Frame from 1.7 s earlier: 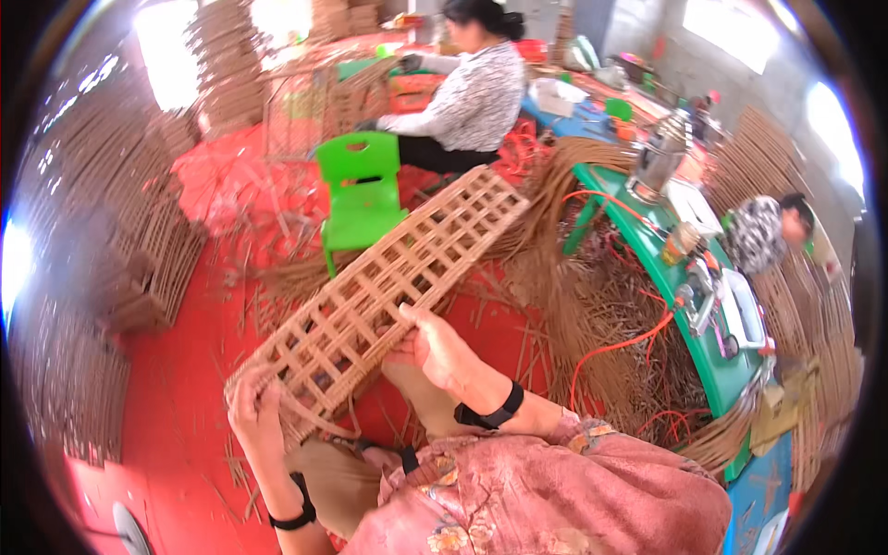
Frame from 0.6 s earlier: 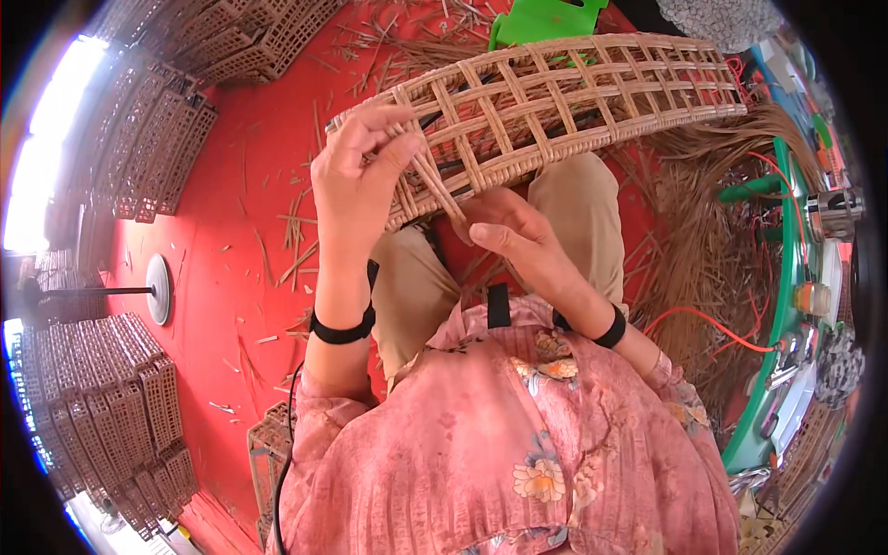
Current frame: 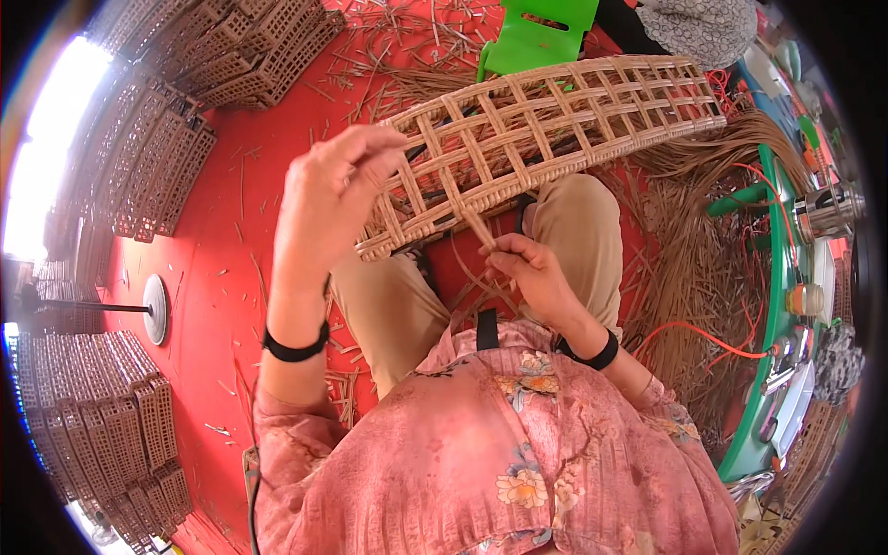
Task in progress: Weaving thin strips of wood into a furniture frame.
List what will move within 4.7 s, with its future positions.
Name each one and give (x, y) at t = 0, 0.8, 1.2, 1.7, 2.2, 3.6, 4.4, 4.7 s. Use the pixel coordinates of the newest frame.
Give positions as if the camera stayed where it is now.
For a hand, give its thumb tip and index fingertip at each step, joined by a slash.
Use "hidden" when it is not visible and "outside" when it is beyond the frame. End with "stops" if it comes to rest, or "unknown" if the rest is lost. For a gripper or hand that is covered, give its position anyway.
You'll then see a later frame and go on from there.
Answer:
woven lattice furniture frame: (534, 132) (547, 133) (542, 135) (543, 132) (548, 128) (589, 171) stops
thin brown weaving strip: (475, 225) (494, 104) (495, 101) (489, 102) (490, 99) (499, 157) (491, 158) (492, 160)
left hand: (398, 159)/(396, 139) (481, 82)/(485, 76) (478, 87)/(480, 75) (479, 93)/(488, 72) (473, 92)/(478, 65) (503, 138)/(500, 131) (497, 141)/(495, 141) (497, 146)/(501, 144)
right hand: (492, 255)/(481, 245) (512, 151)/(501, 160) (509, 154)/(496, 145) (498, 131)/(478, 131) (489, 130)/(480, 134) (510, 180)/(496, 167) (492, 179)/(474, 163) (489, 176)/(469, 160)

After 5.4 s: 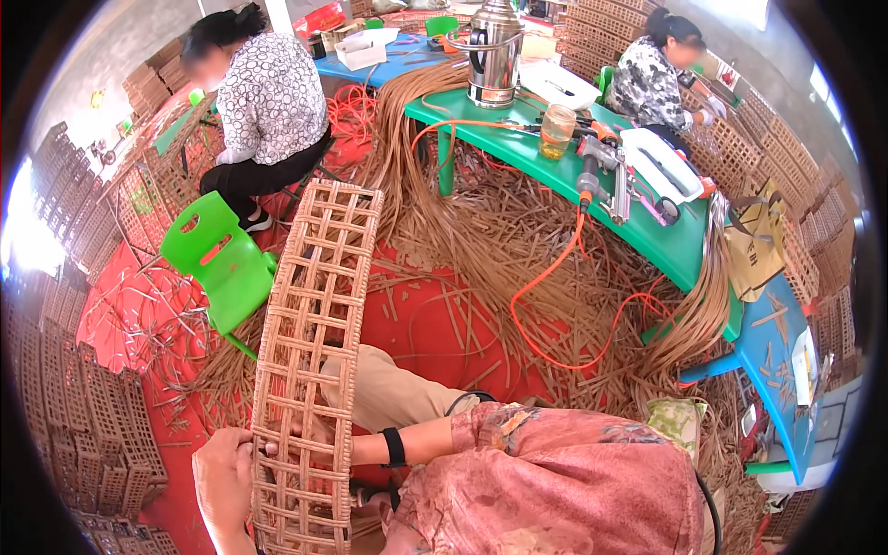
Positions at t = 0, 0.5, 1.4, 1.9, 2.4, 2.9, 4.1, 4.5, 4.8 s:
woven lattice furniture frame: (311, 361) (310, 354) (305, 364) (305, 363) (309, 361) (316, 383) (313, 406) (317, 406) (316, 393)
left hand: (242, 451)/(245, 438) (255, 453)/(249, 445) (257, 445)/(249, 442) (257, 452)/(247, 450) (258, 448)/(248, 450) (266, 445)/(258, 444) (275, 447)/(262, 446) (274, 448)/(265, 450) (263, 433)/(261, 428)
right hand: (278, 455)/(261, 434) (280, 452)/(268, 439) (294, 437)/(277, 430) (296, 435)/(273, 423) (300, 437)/(273, 423) (317, 409)/(287, 416) (295, 431)/(287, 434) (285, 438)/(281, 440) (298, 428)/(288, 430)

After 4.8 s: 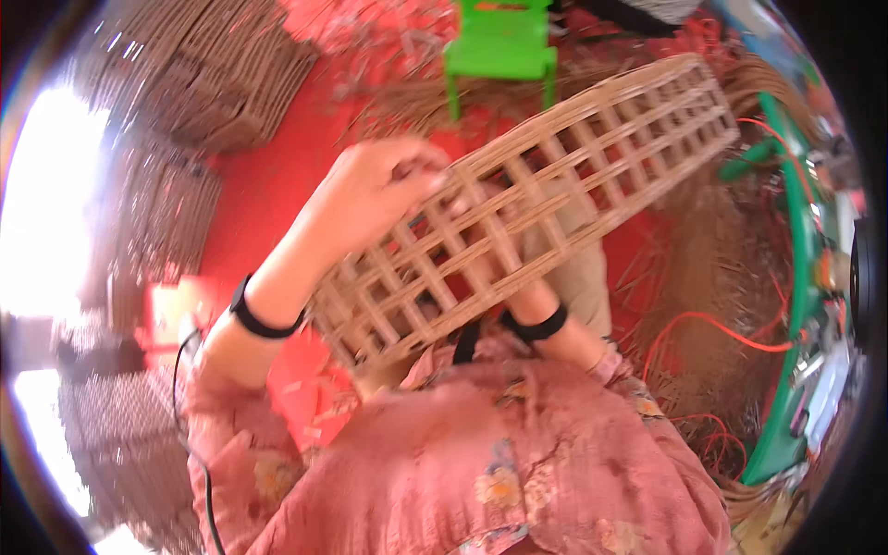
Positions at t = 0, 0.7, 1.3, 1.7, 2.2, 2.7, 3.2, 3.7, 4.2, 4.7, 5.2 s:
woven lattice furniture frame: (527, 201) (544, 164) (557, 184) (577, 218) stops
thin brown weaving strip: (433, 177) (415, 140) (445, 175) (478, 216) (480, 219) (481, 222) (481, 224) (482, 225) stops
left hand: (438, 184)/(436, 176) (405, 101)/(400, 97) (457, 151)/(456, 145) (496, 201)/(492, 194) (495, 203)/(492, 198) (491, 205)/(490, 201) (491, 206)/(488, 203) stops
right hand: (469, 210)/(455, 202) (482, 229)/(473, 217) (545, 257)/(594, 224) (543, 257)/(589, 230) (547, 259)/(594, 230) (551, 257)/(594, 231) stops

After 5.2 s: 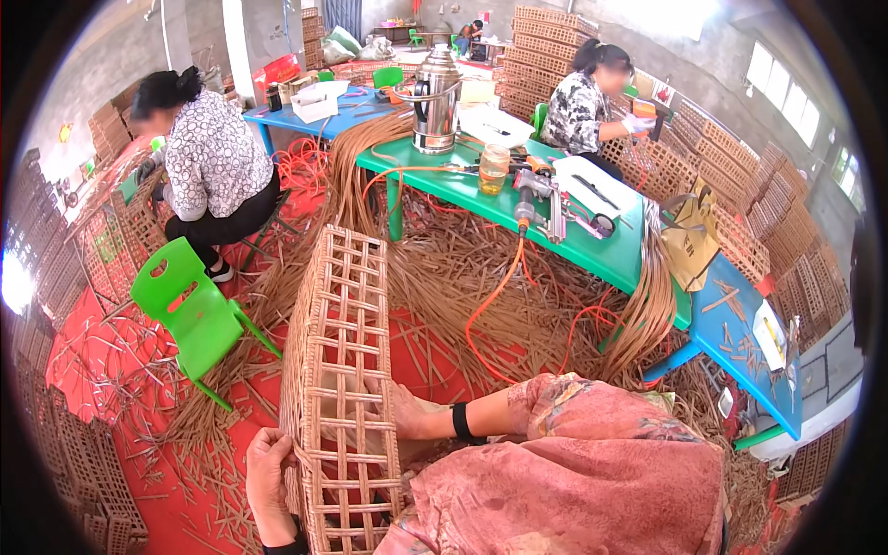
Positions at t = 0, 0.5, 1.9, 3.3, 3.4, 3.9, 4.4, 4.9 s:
woven lattice furniture frame: (340, 382) (341, 383) (351, 410) (311, 481) stops
left hand: (286, 437)/(287, 438) (286, 437)/(288, 439) (284, 437)/(287, 430) (294, 464)/(291, 449) (298, 462)/(295, 448) (300, 461)/(295, 445) (301, 459)/(297, 450) (299, 462)/(301, 452)
right hand: (360, 416)/(364, 378) (360, 415)/(363, 378) (390, 385)/(374, 380) (277, 446)/(267, 443) (281, 448)/(272, 444) (303, 452)/(294, 447) (304, 453)/(295, 455) (303, 451)/(283, 462)

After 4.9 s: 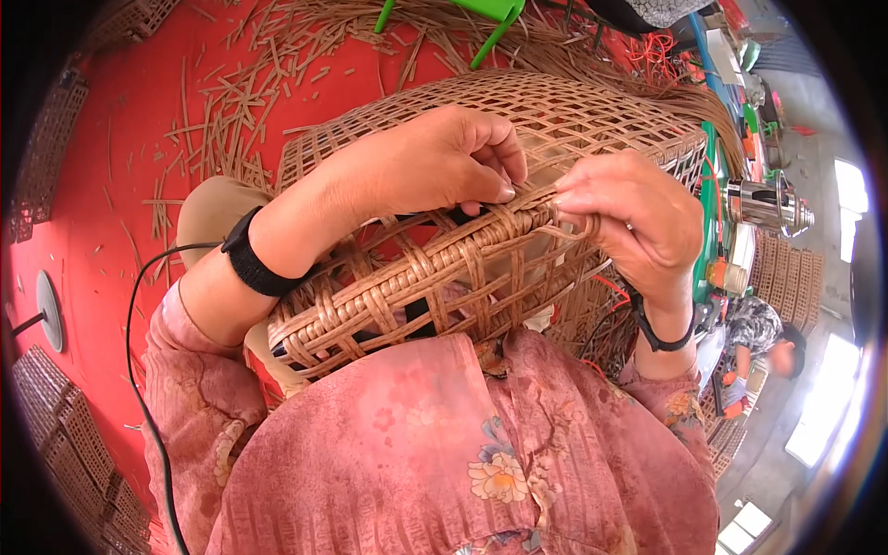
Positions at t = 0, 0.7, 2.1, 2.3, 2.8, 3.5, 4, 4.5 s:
woven lattice furniture frame: (499, 225) (498, 224) (522, 208) (498, 147) (449, 14) (434, 8) (426, 10) (408, 4)
thin brown weaving strip: (566, 230) (557, 210) (529, 155) (529, 155) hidden hidden hidden (440, 102)
left hand: (507, 191)/(513, 185) (500, 173)/(508, 171) (391, 256)/(426, 178) (333, 118)/(372, 55) outside outside outside outside
right hand: (569, 216)/(557, 196) (563, 190)/(544, 175) (565, 260)/(543, 262) (556, 176)/(534, 175) (441, 9)/outside outside (378, 12)/(381, 15) (518, 245)/(514, 242)

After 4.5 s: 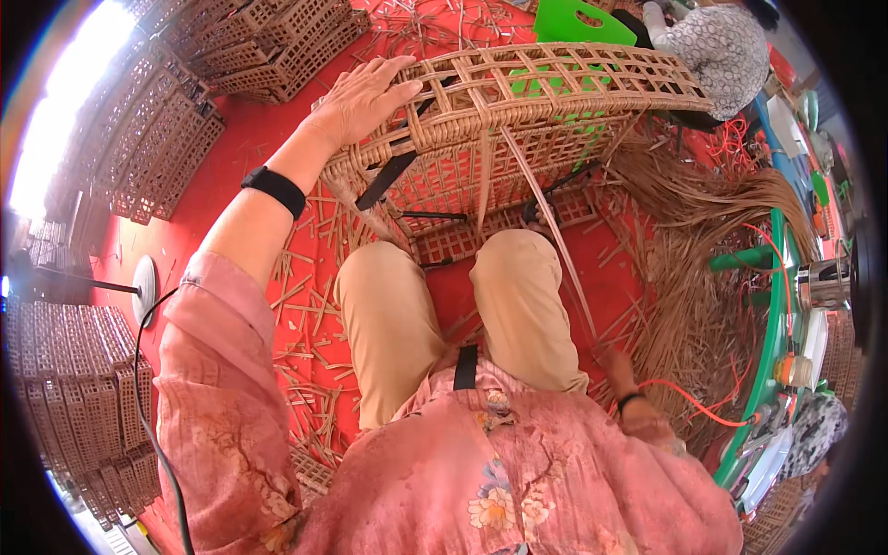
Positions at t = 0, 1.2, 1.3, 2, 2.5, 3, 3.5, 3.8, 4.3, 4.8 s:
woven lattice furniture frame: (506, 132) (501, 143) (487, 148) (500, 134) (506, 132) (488, 140) (494, 120) (504, 119) (545, 169) (538, 164)
thin brown weaving strip: (544, 215) (546, 188) (519, 132) (538, 180) hidden hidden hidden hidden hidden hidden
left hand: (415, 89)/(405, 56) (430, 80)/(410, 56) (421, 82)/(405, 54) (421, 91)/(414, 55) (436, 100)/(420, 66) (433, 85)/(412, 60) (416, 80)/(409, 50) (423, 96)/(407, 64) (416, 123)/(414, 84) (406, 100)/(407, 72)
right hand: (603, 355)/(600, 352) (522, 124)/(510, 123) (528, 146)/(521, 138) (598, 291)/(600, 284) (507, 132)/(493, 117) (509, 120)/(499, 108) (480, 125)/(493, 144) (468, 152)/(480, 169) (458, 190)/(455, 178) (405, 173)/(401, 170)

